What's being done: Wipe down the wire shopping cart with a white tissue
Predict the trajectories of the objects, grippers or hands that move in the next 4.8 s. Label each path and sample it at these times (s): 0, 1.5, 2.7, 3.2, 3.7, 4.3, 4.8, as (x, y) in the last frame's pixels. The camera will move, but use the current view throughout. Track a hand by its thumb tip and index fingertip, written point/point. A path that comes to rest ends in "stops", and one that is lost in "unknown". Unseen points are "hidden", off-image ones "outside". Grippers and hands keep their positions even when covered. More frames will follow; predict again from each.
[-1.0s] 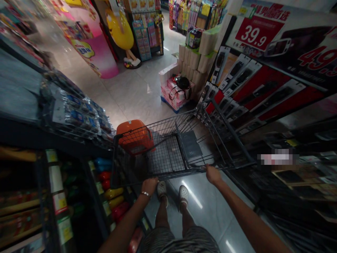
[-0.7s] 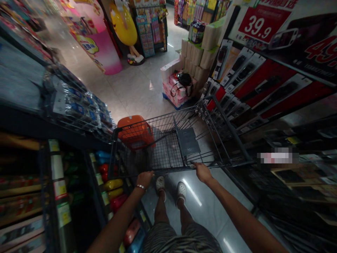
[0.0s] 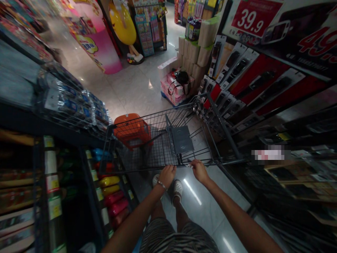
white tissue: (190, 163) (220, 155) (206, 160) (212, 161) (212, 167) (222, 150) (196, 156)
right hand: (195, 167)/(188, 166) (218, 161)/(214, 156) (207, 165)/(204, 162) (216, 161)/(216, 161) (213, 165)/(211, 168) (223, 152)/(220, 153) (196, 159)/(193, 156)

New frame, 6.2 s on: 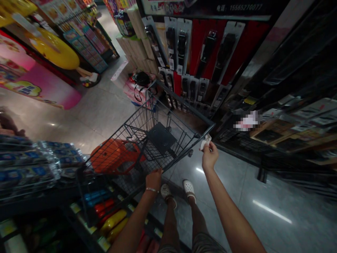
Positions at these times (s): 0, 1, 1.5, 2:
wire shopping cart: (146, 148) (139, 143) (139, 137) (139, 134)
white tissue: (205, 142) (192, 131) (186, 120) (184, 121)
left hand: (162, 172)/(161, 172) (153, 161)/(157, 160) (157, 152)/(160, 154) (157, 152)/(159, 155)
right hand: (206, 145)/(206, 141) (191, 133)/(191, 130) (185, 122)/(184, 119) (184, 120)/(184, 118)

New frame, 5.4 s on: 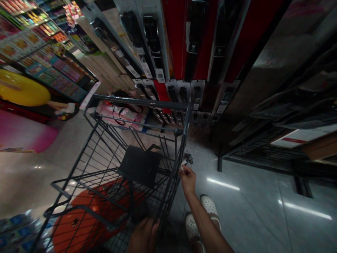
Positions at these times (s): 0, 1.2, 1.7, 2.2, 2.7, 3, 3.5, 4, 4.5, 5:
wire shopping cart: (125, 186) (126, 185) (126, 185) (126, 185) (126, 187) (126, 188) (126, 185) (127, 188) (124, 193) (121, 196)
white tissue: (183, 164) (182, 167) (183, 162) (181, 176) (180, 174) (183, 162) (181, 167) (179, 183) (177, 184) (177, 178)
left hand: (156, 229)/(158, 222) (156, 226)/(160, 224) (156, 227)/(160, 221) (155, 227)/(161, 220) (156, 224)/(161, 222) (156, 223)/(161, 220) (156, 220)/(161, 222) (158, 224)/(161, 221) stops
right hand: (180, 168)/(180, 166) (181, 168)/(180, 167) (180, 167)/(180, 165) (178, 177)/(178, 178) (178, 170)/(177, 174) (181, 163)/(180, 160) (181, 170)/(179, 164) (178, 186)/(176, 183) (175, 184)/(176, 184) (175, 179)/(176, 177)

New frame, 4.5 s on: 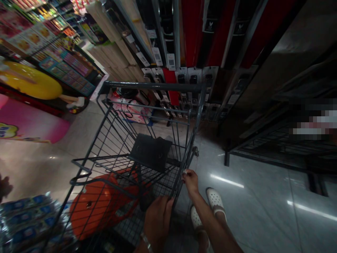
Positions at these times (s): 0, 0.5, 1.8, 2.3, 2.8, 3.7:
wire shopping cart: (136, 174) (133, 176) (137, 172) (139, 171) stops
white tissue: (185, 172) (187, 163) (194, 151) (177, 195) (190, 176) hidden
left hand: (170, 203)/(173, 203) (170, 203)/(172, 203) (170, 202)/(172, 202) (171, 196)/(172, 201) (172, 191)/(172, 195) (172, 188)/(173, 190)
right hand: (183, 172)/(184, 172) (186, 164)/(186, 163) (195, 158)/(195, 150) (175, 200)/(174, 200) (189, 180)/(187, 176) unknown

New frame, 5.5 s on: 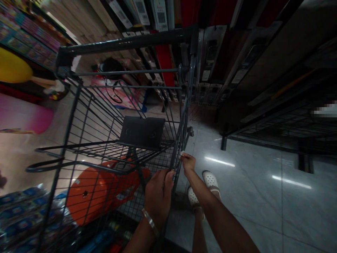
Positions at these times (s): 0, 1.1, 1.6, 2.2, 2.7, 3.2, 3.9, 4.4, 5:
wire shopping cart: (125, 158) (118, 146) (118, 144) (126, 156) (139, 168) (152, 199) (138, 181) (137, 184) (143, 190)
white tissue: (182, 154) (177, 153) (175, 156) (173, 149) (171, 154) (171, 150) (168, 144) (165, 161) (166, 177)
left hand: (170, 172)/(175, 179) (163, 148)/(168, 156) (157, 136)/(161, 140) (158, 184)/(143, 176) (158, 171)/(138, 178) (160, 172)/(144, 178) (164, 174)/(159, 170) (164, 174)/(158, 173) (169, 180)/(165, 178)
right hand: (180, 152)/(180, 153) (175, 155)/(174, 155) (173, 155)/(174, 158) (170, 151)/(171, 151) (172, 156)/(169, 154) (173, 150)/(170, 152) (169, 146)/(168, 145) (166, 161)/(166, 163) (168, 176)/(166, 180)

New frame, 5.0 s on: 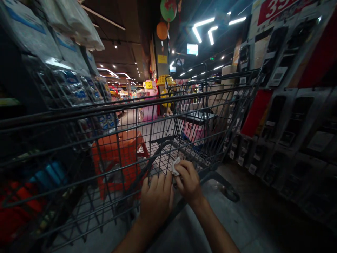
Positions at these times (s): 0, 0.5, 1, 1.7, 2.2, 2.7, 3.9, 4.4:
white tissue: (176, 167) (205, 158) (179, 172) (187, 167) (212, 157) (221, 154) (200, 139) (190, 170)
right hand: (177, 172)/(172, 169) (206, 163)/(203, 160) (181, 179)/(176, 175) (190, 175)/(184, 172) (213, 161)/(211, 158) (220, 158)/(220, 150) (204, 146)/(198, 144) (195, 169)/(195, 174)

